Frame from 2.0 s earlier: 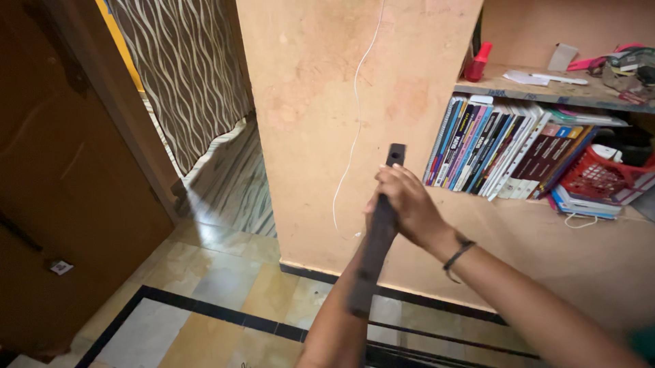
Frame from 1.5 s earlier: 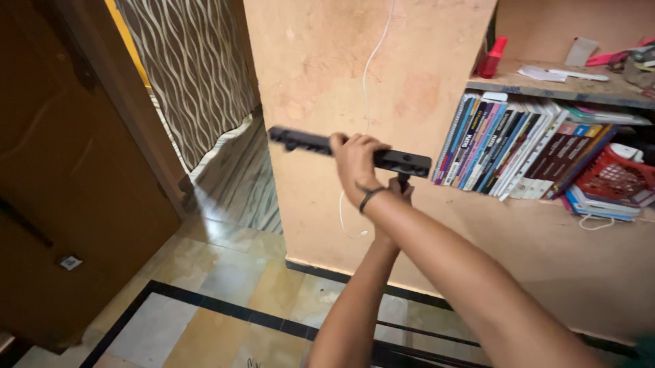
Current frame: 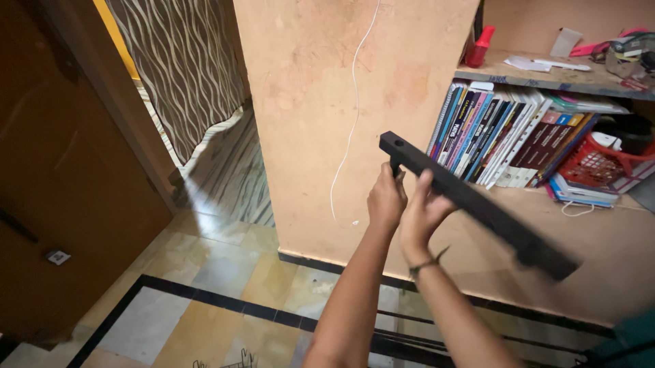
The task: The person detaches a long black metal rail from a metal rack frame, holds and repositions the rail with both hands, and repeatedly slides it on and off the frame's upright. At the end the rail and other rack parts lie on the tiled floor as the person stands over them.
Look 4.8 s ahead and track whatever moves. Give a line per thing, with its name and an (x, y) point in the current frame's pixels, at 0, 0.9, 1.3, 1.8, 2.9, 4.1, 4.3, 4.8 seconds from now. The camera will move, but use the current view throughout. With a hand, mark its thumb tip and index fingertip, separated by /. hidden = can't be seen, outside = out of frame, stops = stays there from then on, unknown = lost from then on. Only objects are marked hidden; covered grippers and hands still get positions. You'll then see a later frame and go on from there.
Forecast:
long black rack rail: (466, 199) (370, 208) (331, 173) (370, 123) (453, 138) (450, 223) (459, 226) (462, 225)
left hand: (401, 174)/(392, 169) (384, 170)/(391, 158) (404, 185)/(396, 176) (415, 184)/(408, 174) (404, 177)/(399, 163) (409, 185)/(402, 173) (408, 185)/(403, 176) (415, 190)/(419, 145)
right hand: (424, 175)/(449, 173) (366, 182)/(375, 175) (321, 190)/(343, 165) (355, 129)/(376, 142) (429, 128)/(434, 133) (408, 192)/(407, 178) (415, 180)/(402, 179) (411, 176)/(397, 185)

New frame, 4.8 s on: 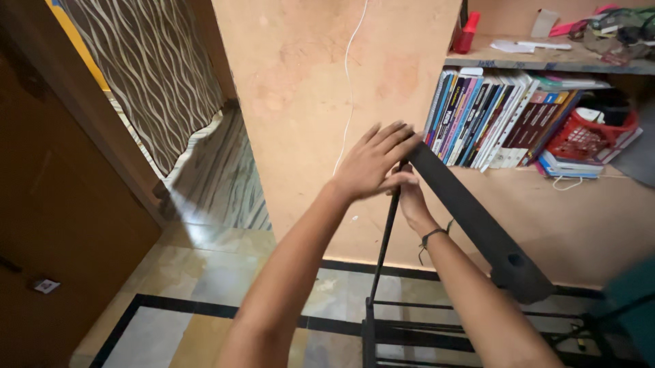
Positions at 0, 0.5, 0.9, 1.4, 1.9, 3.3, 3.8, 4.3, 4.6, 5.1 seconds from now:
long black rack rail: (466, 210) (497, 158) (403, 114) (401, 118) (339, 136) (491, 186) (487, 179) (471, 141) (408, 114) (402, 117)
left hand: (415, 180)/(415, 135) (455, 159)/(423, 136) (399, 124)/(396, 126) (392, 129)/(403, 127) (377, 166)/(348, 131) (472, 160)/(457, 187) (440, 161)/(427, 130) (448, 151)/(408, 141) (400, 137)/(389, 134) (414, 128)/(428, 98)
right hand: (406, 166)/(393, 176) (402, 165)/(390, 175) (388, 174)/(381, 165) (390, 170)/(378, 182) (397, 166)/(382, 176) (403, 160)/(391, 166) (397, 158)/(382, 167) (386, 164)/(381, 159) (381, 169)/(375, 164) (392, 163)/(378, 175)

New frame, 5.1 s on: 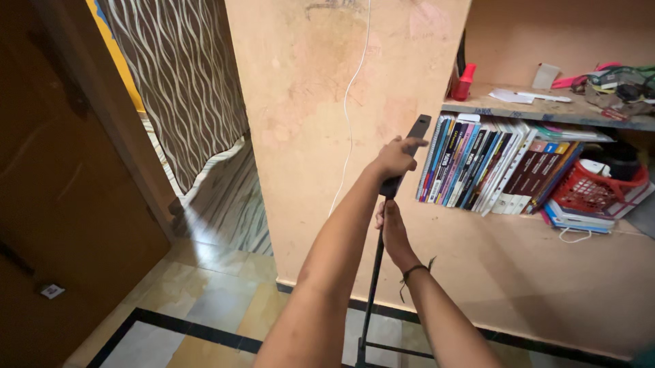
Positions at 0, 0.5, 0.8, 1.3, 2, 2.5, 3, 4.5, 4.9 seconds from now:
long black rack rail: (405, 155) (369, 156) (357, 158) (350, 160) (338, 180) (336, 181) (372, 211) (380, 158) (356, 162)
left hand: (416, 167)/(432, 139) (392, 158)/(360, 130) (386, 160)/(356, 135) (369, 172)/(346, 152) (364, 194)/(319, 191) (297, 191)/(274, 198) (365, 279)/(338, 208) (384, 144)/(381, 132) (353, 141)/(332, 151)
right hand: (393, 199)/(379, 211) (392, 207)/(389, 196) (393, 205)/(390, 198) (394, 200)/(381, 211) (399, 195)/(386, 205) (399, 191)/(387, 205) (403, 190)/(391, 202) (386, 208)/(373, 219) (404, 202)/(389, 213)

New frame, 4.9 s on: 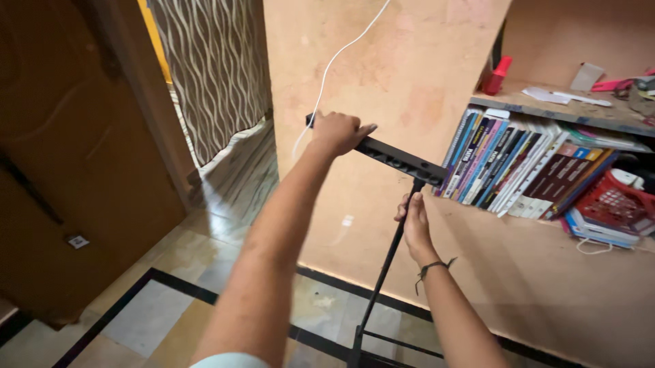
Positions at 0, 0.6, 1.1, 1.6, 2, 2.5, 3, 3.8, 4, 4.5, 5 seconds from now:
long black rack rail: (375, 149) (364, 160) (400, 216) (474, 228) (477, 176) (402, 146) (367, 150) (375, 183) (401, 215) (482, 221) (460, 165)
left hand: (374, 128)/(352, 136) (314, 141)/(297, 161) (373, 308)/(405, 260) (531, 293)/(534, 279) (513, 197)/(514, 172) (411, 127)/(413, 120) (360, 127)/(335, 137) (342, 210)/(343, 177) (388, 307)/(404, 251) (528, 290)/(542, 256) (483, 176)/(484, 146)
right hand: (418, 194)/(402, 204) (422, 188)/(406, 198) (418, 187)/(407, 184) (416, 189)/(402, 196) (404, 194)/(389, 197) (393, 201)/(377, 202) (410, 193)/(394, 203) (419, 187)/(404, 197) (419, 189)/(410, 187) (415, 189)/(399, 197) (398, 201)/(383, 208)

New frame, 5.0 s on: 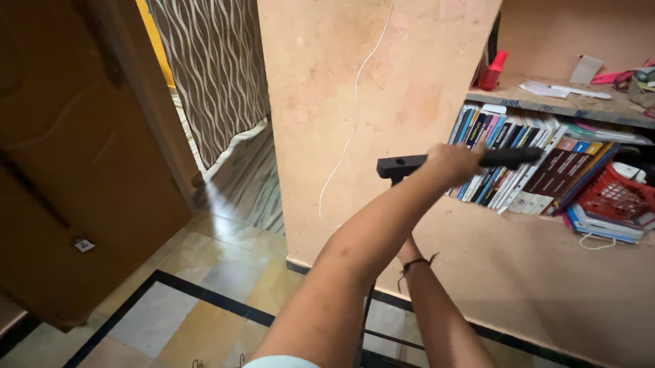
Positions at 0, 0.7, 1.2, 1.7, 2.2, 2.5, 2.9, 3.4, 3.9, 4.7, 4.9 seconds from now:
long black rack rail: (460, 162) (379, 144) (350, 152) (359, 166) (418, 221) (473, 218) (476, 166) (399, 142) (361, 150) (356, 172) (371, 196)
left hand: (483, 173)/(484, 143) (397, 132)/(380, 129) (314, 132)/(294, 150) (312, 167)/(300, 159) (400, 304)/(449, 276) (520, 281)/(544, 271) (491, 184)/(491, 158) (405, 130)/(399, 124) (363, 136)/(338, 147) (313, 202)/(303, 170) (334, 281)/(353, 211)
right hand: (398, 200)/(384, 207) (402, 192)/(385, 202) (409, 187)/(394, 197) (418, 185)/(402, 195) (411, 184)/(404, 194) (415, 184)/(401, 195) (401, 190)/(391, 194) (398, 191)/(384, 193) (409, 188)/(393, 199) (416, 185)/(400, 197) (413, 187)/(400, 194)

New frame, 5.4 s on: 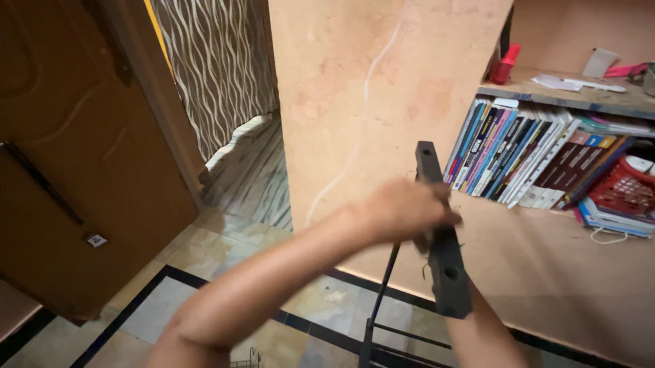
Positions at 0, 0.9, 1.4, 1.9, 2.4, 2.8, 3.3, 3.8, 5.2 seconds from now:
long black rack rail: (440, 225) (496, 179) (434, 140) (416, 136) (390, 137) (363, 147) (362, 149) (362, 147) (424, 225)
left hand: (425, 246)/(465, 227) (449, 188)/(424, 160) (427, 155)/(431, 143) (405, 148)/(428, 131) (400, 180)/(395, 147) (416, 177)/(398, 151) (299, 112)/(285, 128) (400, 167)/(382, 149) (406, 196)/(436, 161)
right hand: (423, 182)/(415, 188) (410, 183)/(396, 193) (409, 185)/(393, 197) (414, 185)/(397, 196) (416, 186)/(399, 197) (419, 183)/(403, 194) (417, 183)/(401, 195) (419, 184)/(402, 195) (405, 185)/(404, 189)

